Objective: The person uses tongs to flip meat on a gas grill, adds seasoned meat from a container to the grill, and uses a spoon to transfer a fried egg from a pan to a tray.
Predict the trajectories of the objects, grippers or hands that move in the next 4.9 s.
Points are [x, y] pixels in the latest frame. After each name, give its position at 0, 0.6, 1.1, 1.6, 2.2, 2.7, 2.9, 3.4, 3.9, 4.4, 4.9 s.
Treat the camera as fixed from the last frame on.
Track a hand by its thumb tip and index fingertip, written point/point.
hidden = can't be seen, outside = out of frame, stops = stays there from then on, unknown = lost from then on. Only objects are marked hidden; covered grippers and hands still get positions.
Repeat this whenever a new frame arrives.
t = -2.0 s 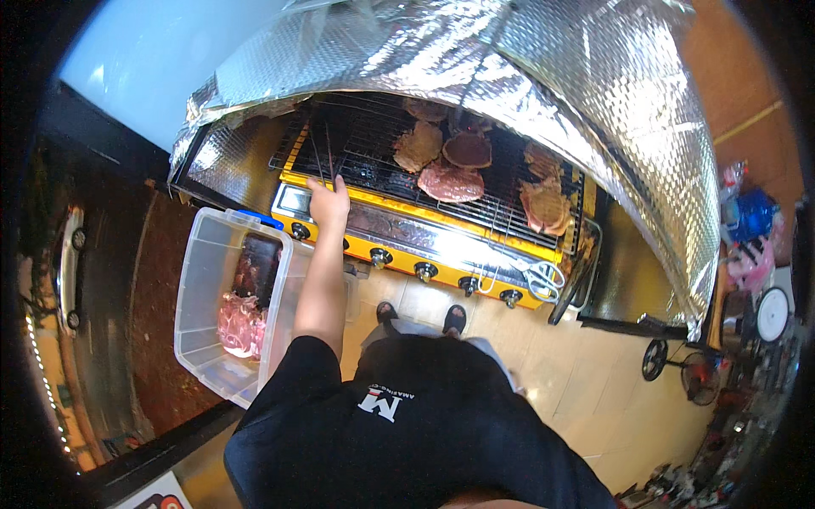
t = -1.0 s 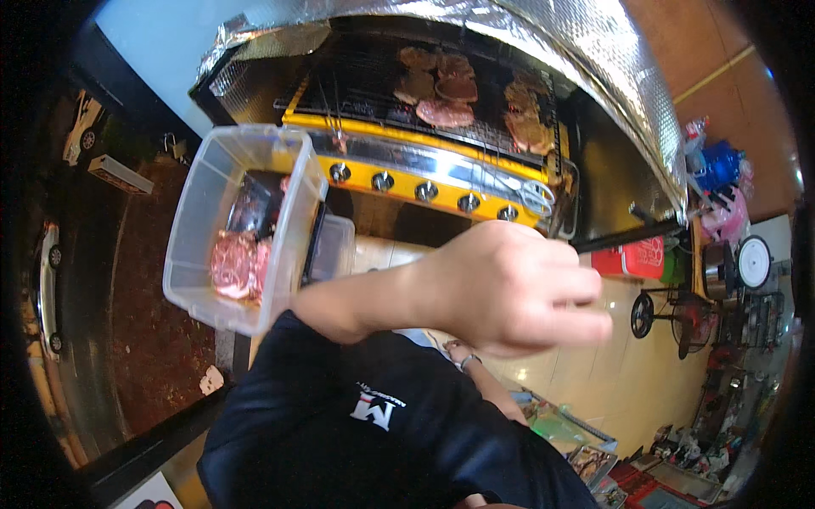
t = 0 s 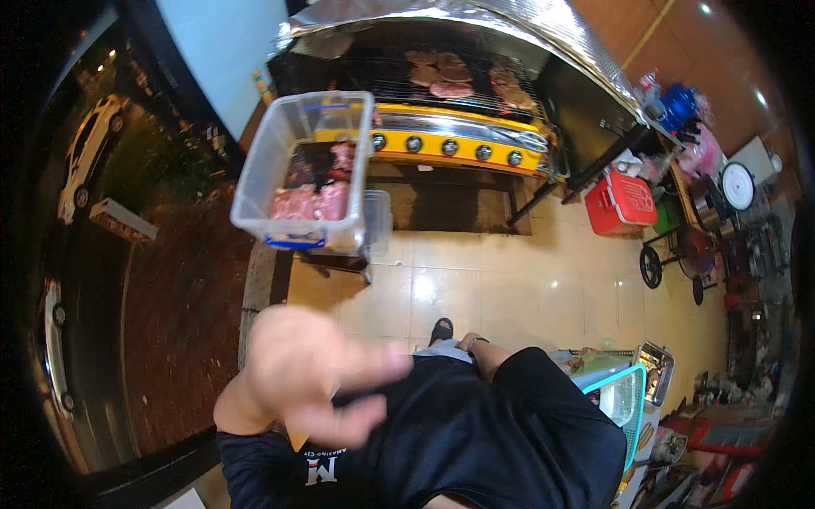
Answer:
long wide metal tongs: [555, 153] [555, 153] [555, 153] [555, 153] [555, 153] [555, 153] [553, 156] [557, 117] [491, 72] [491, 55] [480, 63]
left hand: [374, 377]/[396, 342] [318, 432]/[316, 431] [318, 340]/[320, 340] [334, 384]/[330, 384] [333, 361]/[329, 368] [421, 257]/[418, 256] [426, 232]/[421, 229] [417, 168]/[416, 168] [414, 165]/[412, 165] [408, 171]/[404, 171] [417, 158]/[415, 159]
right hand: [455, 346]/[463, 344] [401, 367]/[409, 362] [426, 370]/[435, 368] [445, 385]/[449, 386] [456, 342]/[464, 349] [545, 194]/[547, 203] [535, 176]/[548, 183] [559, 152]/[556, 160] [492, 84]/[495, 91] [496, 62]/[499, 59] [482, 76]/[488, 73]

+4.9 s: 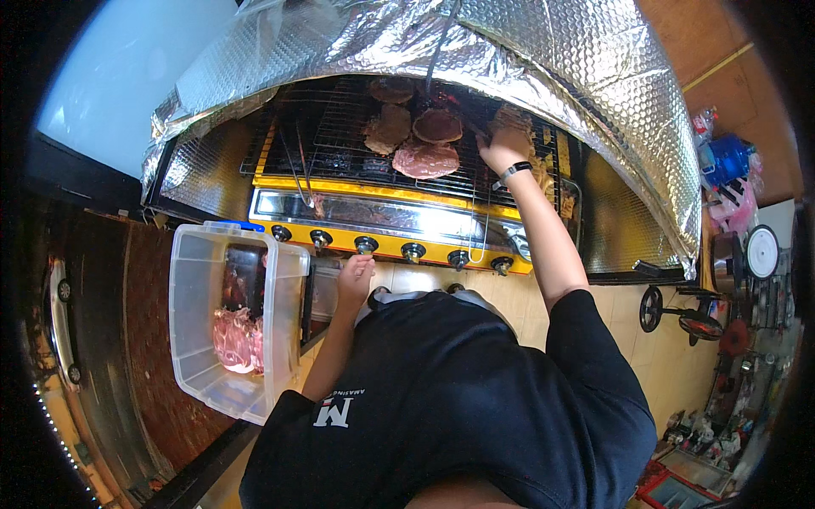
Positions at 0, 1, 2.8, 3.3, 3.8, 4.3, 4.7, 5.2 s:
long wide metal tongs: [475, 129] [479, 119] [481, 130] [556, 174] [555, 248] [550, 261] [550, 261] hidden
left hand: [371, 262]/[370, 258] [368, 272]/[365, 269] [393, 286]/[386, 277] [397, 290]/[386, 282] [408, 304]/[395, 302] [441, 307]/[434, 304] [424, 331]/[418, 325] [440, 412]/[425, 403]
right hand: [481, 136]/[492, 128] [485, 131]/[502, 132] [490, 151]/[500, 151] [556, 197]/[561, 194] [542, 272]/[549, 272] [541, 297]/[553, 296] [470, 411]/[463, 413] outside

